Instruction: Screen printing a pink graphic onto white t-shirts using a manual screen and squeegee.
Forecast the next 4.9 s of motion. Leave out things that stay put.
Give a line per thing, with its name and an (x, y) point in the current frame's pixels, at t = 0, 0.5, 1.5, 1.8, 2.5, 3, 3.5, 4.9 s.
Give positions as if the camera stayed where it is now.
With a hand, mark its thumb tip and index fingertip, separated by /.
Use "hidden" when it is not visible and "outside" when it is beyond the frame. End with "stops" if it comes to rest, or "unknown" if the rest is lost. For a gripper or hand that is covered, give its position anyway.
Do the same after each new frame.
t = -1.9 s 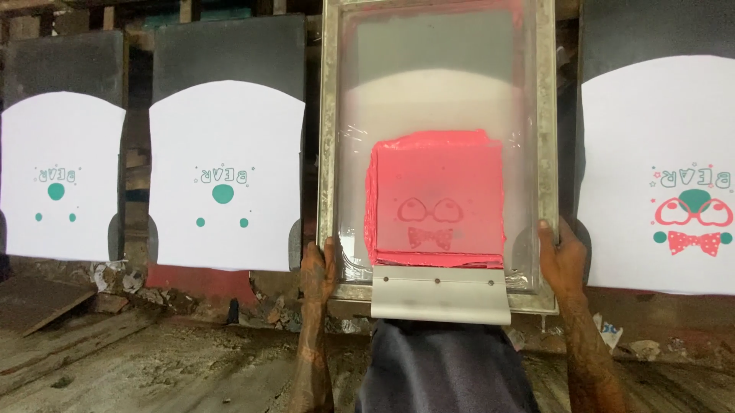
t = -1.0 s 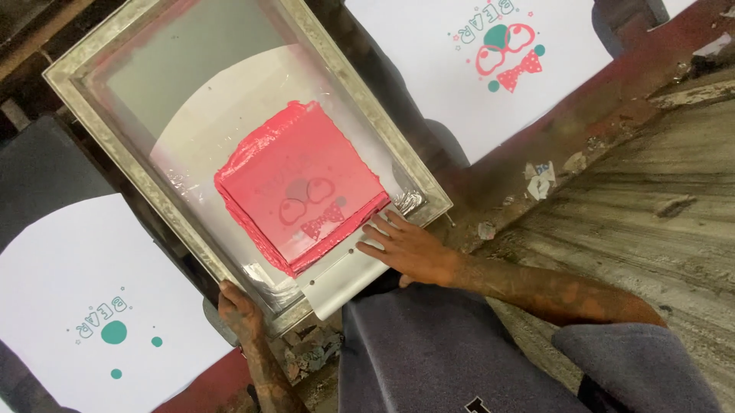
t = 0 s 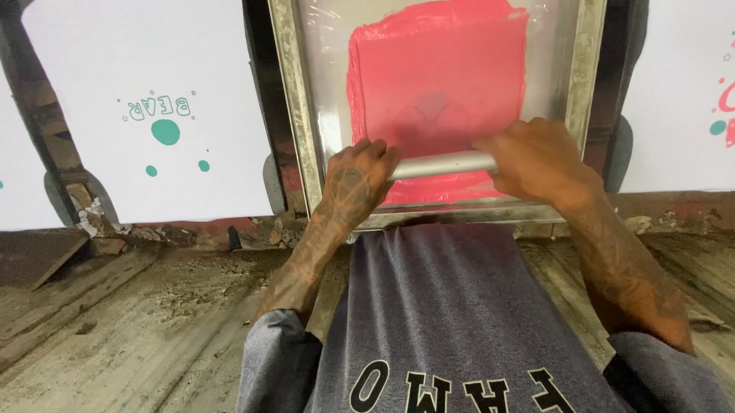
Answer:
aluminum-handled squeegee: (442, 164) (438, 144) (423, 157) (414, 85) (416, 72) (422, 1) (427, 155) (422, 93)
left hand: (381, 182)/(387, 165) (381, 143)/(387, 144) (385, 157)/(386, 155) (373, 82)/(374, 82) (355, 88)/(370, 71) (349, 22)/(363, 6) (374, 167)/(382, 154) (368, 127)/(375, 113)
right hand: (489, 180)/(492, 168) (488, 153)/(473, 132) (461, 152)/(447, 141) (463, 81)/(446, 69) (476, 79)/(454, 57) (487, 8)/outside (469, 165)/(473, 152) (463, 110)/(464, 87)

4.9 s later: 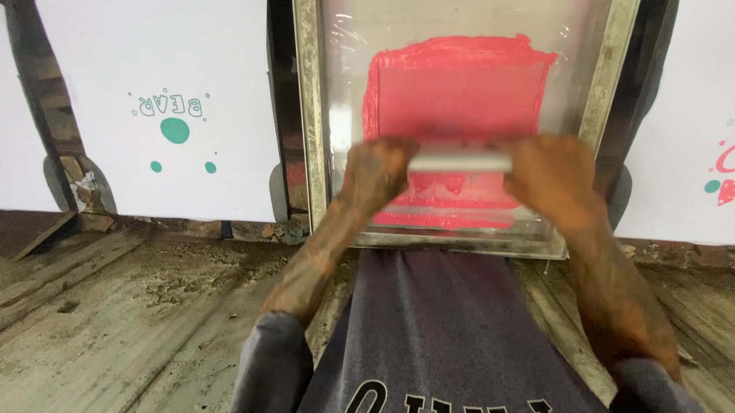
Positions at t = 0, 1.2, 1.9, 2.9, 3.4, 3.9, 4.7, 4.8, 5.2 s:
metal-framed printing screen with pink ink: (457, 75) (457, 75) (457, 75) (468, 127) (400, 90) (360, 72) (345, 77) (343, 77) (261, 136)
aluminum-handled squeegee: (458, 158) (444, 273) (441, 315) (446, 343) (384, 321) (358, 283) (354, 273) (353, 263) (338, 228)
left hand: (398, 178)/(406, 167) (392, 267)/(403, 256) (356, 310)/(348, 287) (292, 278)/(290, 272) (214, 262)/(223, 258) (204, 219)/(213, 220) (193, 204)/(209, 208) (195, 204)/(210, 208) (272, 273)/(255, 225)
right hand: (499, 184)/(501, 158) (488, 300)/(474, 268) (505, 310)/(520, 292) (576, 295)/(600, 265) (518, 272)/(544, 241) (489, 230)/(501, 201) (397, 307)/(363, 273) (398, 306)/(372, 263) (380, 250)/(383, 225)

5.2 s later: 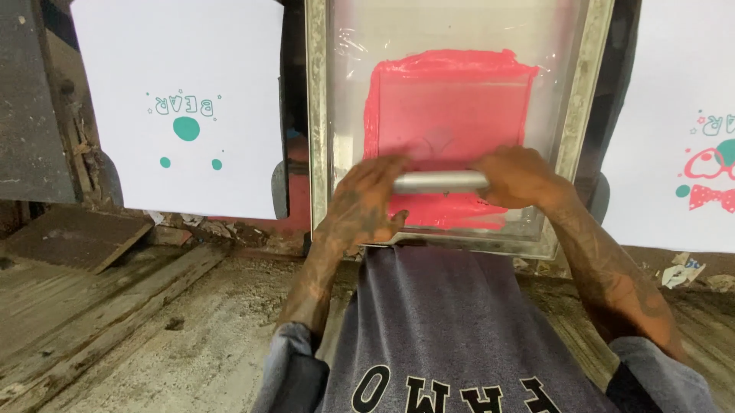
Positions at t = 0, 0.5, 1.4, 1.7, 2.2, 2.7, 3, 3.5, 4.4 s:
aluminum-handled squeegee: (442, 180) (451, 162) (444, 249) (449, 194) (453, 134) (447, 179) (452, 152) (450, 130) (450, 123)
left hand: (406, 202)/(402, 163) (399, 169)/(408, 161) (404, 232)/(401, 238) (403, 180)/(401, 187) (397, 125)/(409, 114) (390, 179)/(403, 170) (391, 161)/(406, 144) (386, 139)/(406, 118) (397, 134)/(402, 120)
right hand: (478, 195)/(475, 180) (494, 181)/(488, 165) (477, 252)/(466, 234) (484, 189)/(473, 176) (504, 142)/(480, 122) (490, 195)/(474, 172) (497, 175)/(484, 147) (496, 146)/(478, 129) (498, 137)/(488, 122)

